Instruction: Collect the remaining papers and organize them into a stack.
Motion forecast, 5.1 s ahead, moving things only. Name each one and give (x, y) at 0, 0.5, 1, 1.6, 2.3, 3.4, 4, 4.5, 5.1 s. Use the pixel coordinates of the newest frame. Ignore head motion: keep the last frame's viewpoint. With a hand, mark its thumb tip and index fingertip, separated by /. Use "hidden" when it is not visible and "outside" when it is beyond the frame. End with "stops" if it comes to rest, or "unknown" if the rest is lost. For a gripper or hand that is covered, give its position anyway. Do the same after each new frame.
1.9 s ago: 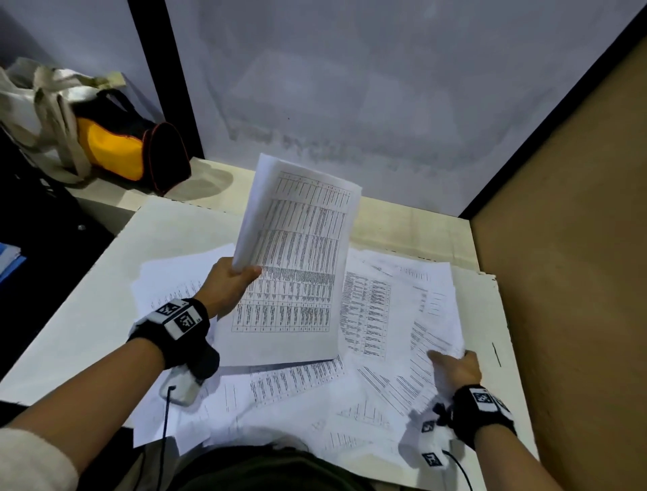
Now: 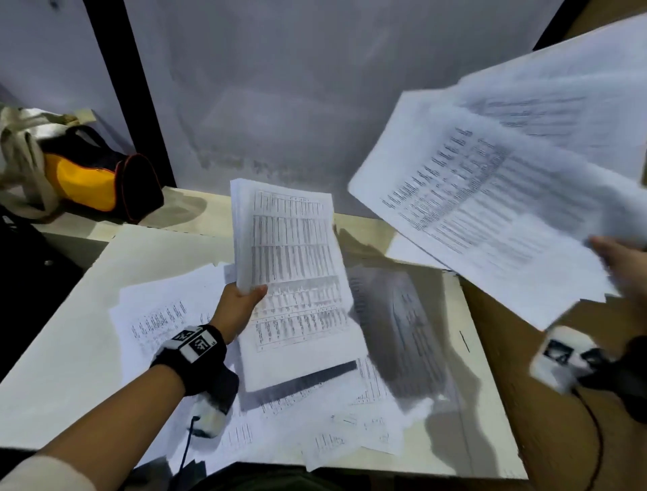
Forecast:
stack of printed papers: (293, 283) (297, 270) (302, 254) (319, 275) (312, 238) (309, 239) (299, 251) (296, 252) (293, 256)
fanned bunch of printed sheets: hidden (325, 256) (319, 209) (330, 238) (317, 204) (314, 208) (297, 218) (292, 223) (293, 227)

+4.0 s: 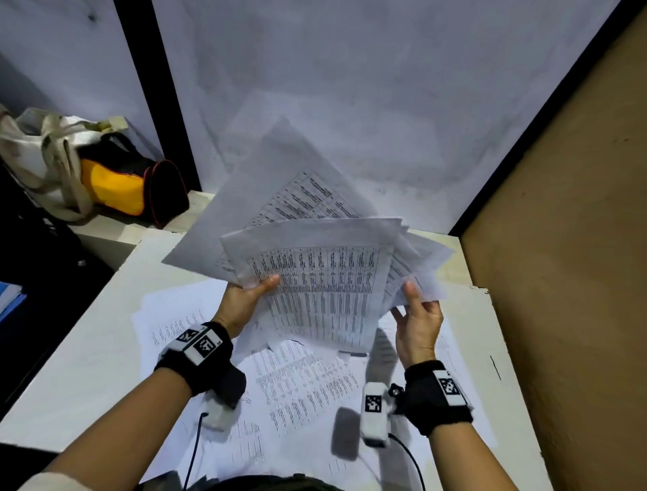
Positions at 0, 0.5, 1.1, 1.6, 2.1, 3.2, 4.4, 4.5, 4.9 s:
stack of printed papers: (318, 268) (315, 269) (312, 273) (313, 276) (314, 280) (322, 271) (324, 293) (323, 285) (364, 291)
bunch of printed sheets: (172, 319) (172, 319) (172, 319) (172, 319) (172, 319) (172, 319) (172, 319) (172, 319) (193, 355)
left hand: (282, 277)/(276, 266) (284, 275)/(276, 261) (287, 276)/(279, 262) (284, 275)/(280, 261) (292, 276)/(283, 264) (294, 253)/(282, 243) (296, 260)/(284, 246) (294, 281)/(289, 270) (190, 359)/(140, 352)
right hand: (403, 281)/(407, 279) (402, 268)/(405, 261) (398, 271)/(397, 272) (340, 287)/(363, 254) (350, 276)/(362, 264) (352, 267)/(359, 253) (355, 282)/(357, 262) (342, 300)/(348, 284) (388, 292)/(391, 291)

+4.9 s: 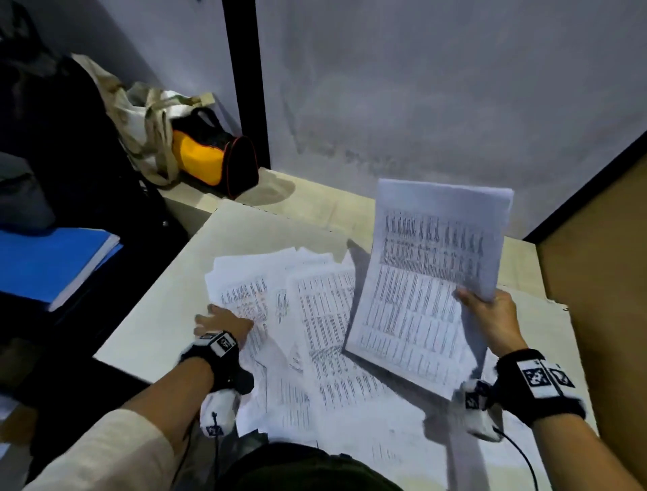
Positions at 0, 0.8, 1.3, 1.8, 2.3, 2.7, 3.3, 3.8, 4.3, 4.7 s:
stack of printed papers: (430, 285) (399, 310) (406, 328) (418, 323) (405, 282) (403, 239) (405, 245) (395, 258) (409, 291) (399, 321)
bunch of printed sheets: (258, 319) (271, 305) (275, 284) (243, 137) (399, 267) (415, 216) hidden hidden hidden hidden
messy bunch of printed sheets: hidden hidden hidden (323, 384) (323, 384) (323, 384) (323, 384) (323, 384) (323, 384) (304, 324)
left hand: (252, 323)/(210, 309) (267, 303)/(256, 301) (262, 278)/(257, 287) (207, 144)/(208, 138) (334, 248)/(337, 233) (354, 243)/(352, 228) (372, 237)/(345, 204) (352, 221)/(334, 199) (263, 313)/(241, 300) (268, 290)/(260, 298)
right hand: (456, 291)/(459, 290) (427, 310)/(433, 312) (440, 319)/(445, 321) (451, 318)/(458, 323) (461, 265)/(466, 285) (439, 260)/(442, 251) (437, 243)/(459, 215) (428, 258)/(438, 241) (436, 286)/(441, 290) (428, 309)/(438, 316)

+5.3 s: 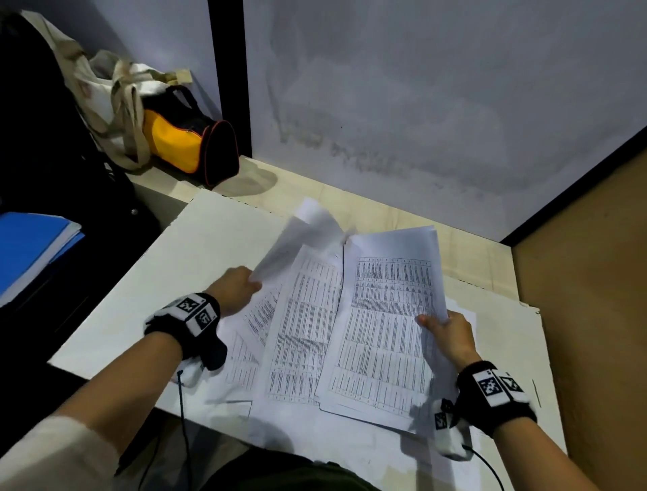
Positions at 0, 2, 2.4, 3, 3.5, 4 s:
stack of printed papers: (386, 326) (426, 323) (393, 299) (401, 284) (393, 245) (383, 245)
messy bunch of printed sheets: (293, 309) (299, 222) (404, 265) (413, 253) (398, 224) (387, 235)
left hand: (258, 284)/(249, 292) (199, 220)/(202, 209) (307, 256)/(318, 251) (324, 269)/(318, 240) (321, 257)/(308, 249) (322, 261)/(312, 255)
right hand: (417, 315)/(426, 323) (434, 299)/(435, 304) unknown

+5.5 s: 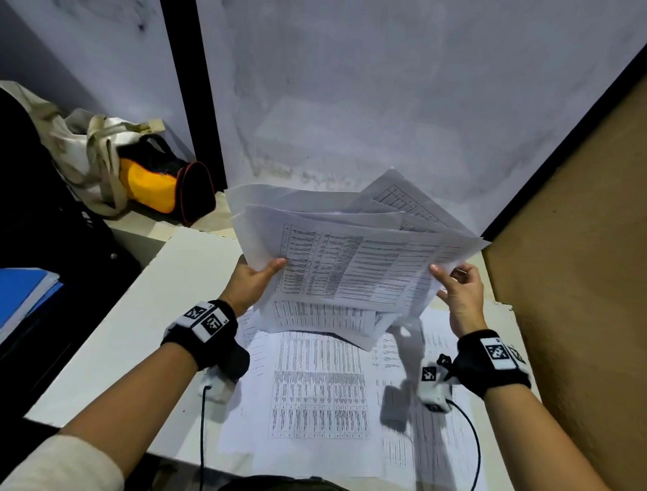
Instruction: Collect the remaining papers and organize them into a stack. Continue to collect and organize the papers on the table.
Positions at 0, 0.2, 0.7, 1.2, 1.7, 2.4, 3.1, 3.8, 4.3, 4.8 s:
stack of printed papers: (349, 265) (352, 263) (345, 264) (342, 266) (340, 268) (353, 270) (350, 273) (334, 262) (330, 260) (336, 275)
left hand: (283, 258)/(282, 249) (284, 256)/(283, 249) (286, 259)/(285, 249) (290, 264)/(292, 261) (291, 263)/(295, 259) (287, 265)/(291, 264) (298, 264)/(299, 253) (261, 242)/(271, 240) (289, 266)/(282, 249) (306, 259)/(295, 240)
right hand: (428, 264)/(448, 264) (433, 270)/(458, 277) (389, 255)/(406, 225) (388, 241)/(394, 242) (390, 234)/(396, 233) (449, 235)/(452, 245) (400, 272)/(403, 274) (377, 261)/(392, 265) (374, 258)/(393, 259) (364, 267)/(368, 264)

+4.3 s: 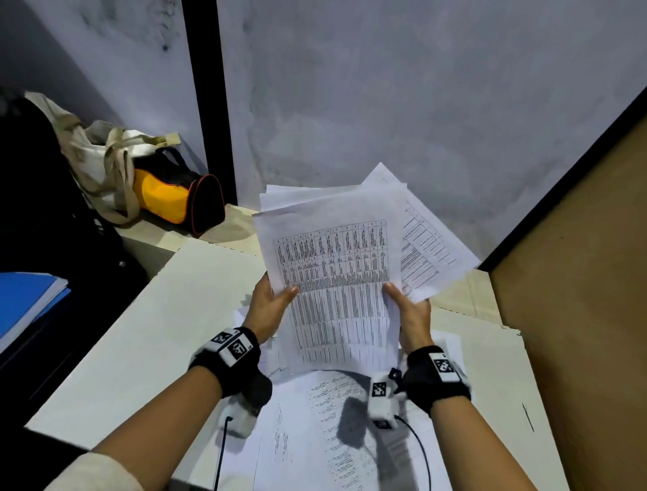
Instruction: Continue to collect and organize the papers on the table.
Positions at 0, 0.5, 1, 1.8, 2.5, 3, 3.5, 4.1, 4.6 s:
stack of printed papers: (339, 278) (344, 294) (349, 304) (348, 290) (347, 288) (343, 287) (321, 273) (304, 304) (307, 298)
sheet with printed table: (349, 430) (349, 430) (349, 430) (349, 430) (349, 430) (349, 430) (349, 430) (391, 438) (406, 401)
left hand: (298, 283)/(292, 265) (316, 277)/(305, 258) (323, 275)/(287, 245) (313, 253)/(303, 240) (300, 235)/(298, 229) (305, 285)/(305, 280) (285, 297)/(274, 312) (270, 326)/(258, 341) (272, 319)/(259, 334)
right hand: (383, 278)/(402, 280) (373, 287)/(377, 284) (384, 291)/(392, 275) (401, 252)/(400, 250) (377, 282)/(381, 273) (378, 281)/(375, 279) (437, 361)/(448, 371) (420, 420)/(461, 426) (448, 373)/(448, 357)

